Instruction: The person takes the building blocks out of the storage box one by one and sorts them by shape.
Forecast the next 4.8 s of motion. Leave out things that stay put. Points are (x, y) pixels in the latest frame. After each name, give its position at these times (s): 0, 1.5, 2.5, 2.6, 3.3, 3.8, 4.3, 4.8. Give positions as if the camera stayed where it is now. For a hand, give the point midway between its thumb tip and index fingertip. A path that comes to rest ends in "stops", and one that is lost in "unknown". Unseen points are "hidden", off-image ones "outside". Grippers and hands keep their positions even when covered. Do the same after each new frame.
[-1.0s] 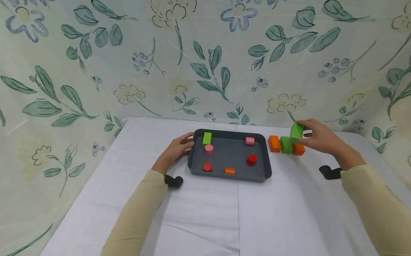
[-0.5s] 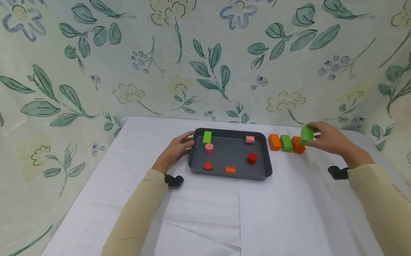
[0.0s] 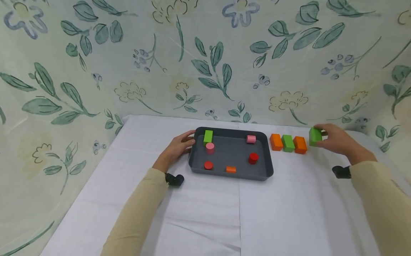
green rectangular block: (315, 137) (311, 145) hidden hidden (313, 146) stops
right hand: (319, 136) (316, 144) (275, 121) (267, 120) (232, 123) (221, 126) (211, 134) (210, 139)

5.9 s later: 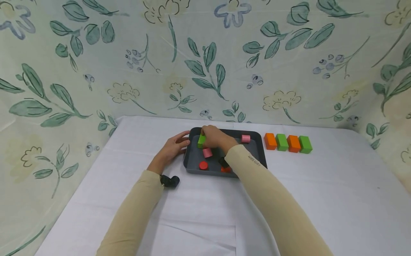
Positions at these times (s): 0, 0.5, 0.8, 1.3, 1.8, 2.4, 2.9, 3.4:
green rectangular block: (202, 141) (202, 140) (204, 138) (214, 132) (235, 127) (262, 126) (282, 128) (302, 131)
right hand: (204, 140) (205, 139) (206, 138) (216, 131) (238, 127) (264, 125) (284, 128) (306, 131)

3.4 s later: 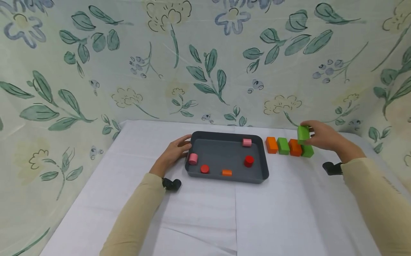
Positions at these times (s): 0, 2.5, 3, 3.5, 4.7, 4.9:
green rectangular block: (303, 134) (317, 148) stops
right hand: (307, 134) (326, 149) (326, 149) (325, 144) (225, 145) (215, 150)

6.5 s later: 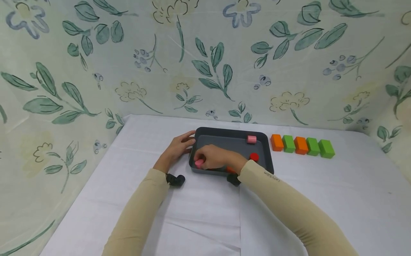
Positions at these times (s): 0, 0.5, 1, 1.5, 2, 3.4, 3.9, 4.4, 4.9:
pink cylinder block: (199, 163) (201, 158) (219, 147) (273, 146) (290, 157) (282, 162) stops
right hand: (201, 166) (201, 161) (218, 150) (272, 148) (289, 159) (284, 161) (291, 147) (282, 142) (263, 138)

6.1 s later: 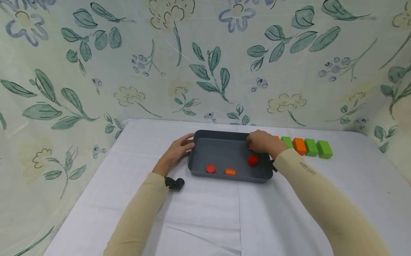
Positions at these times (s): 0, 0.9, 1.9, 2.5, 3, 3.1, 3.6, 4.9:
pink cylinder block: hidden (249, 139) (287, 142) (303, 155) (296, 163) stops
right hand: (254, 147) (250, 142) (288, 143) (302, 156) (297, 164) stops

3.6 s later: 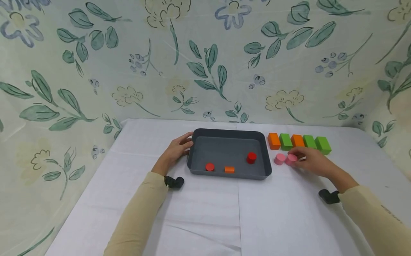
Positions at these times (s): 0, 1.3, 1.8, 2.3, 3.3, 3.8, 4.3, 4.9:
orange cylinder block: (229, 169) (229, 169) (229, 169) (229, 169) (229, 169) (228, 168) (231, 159) (256, 146)
right hand: (292, 161) (295, 160) (298, 152) (276, 145) (228, 165) (228, 170) (232, 161) (259, 149)

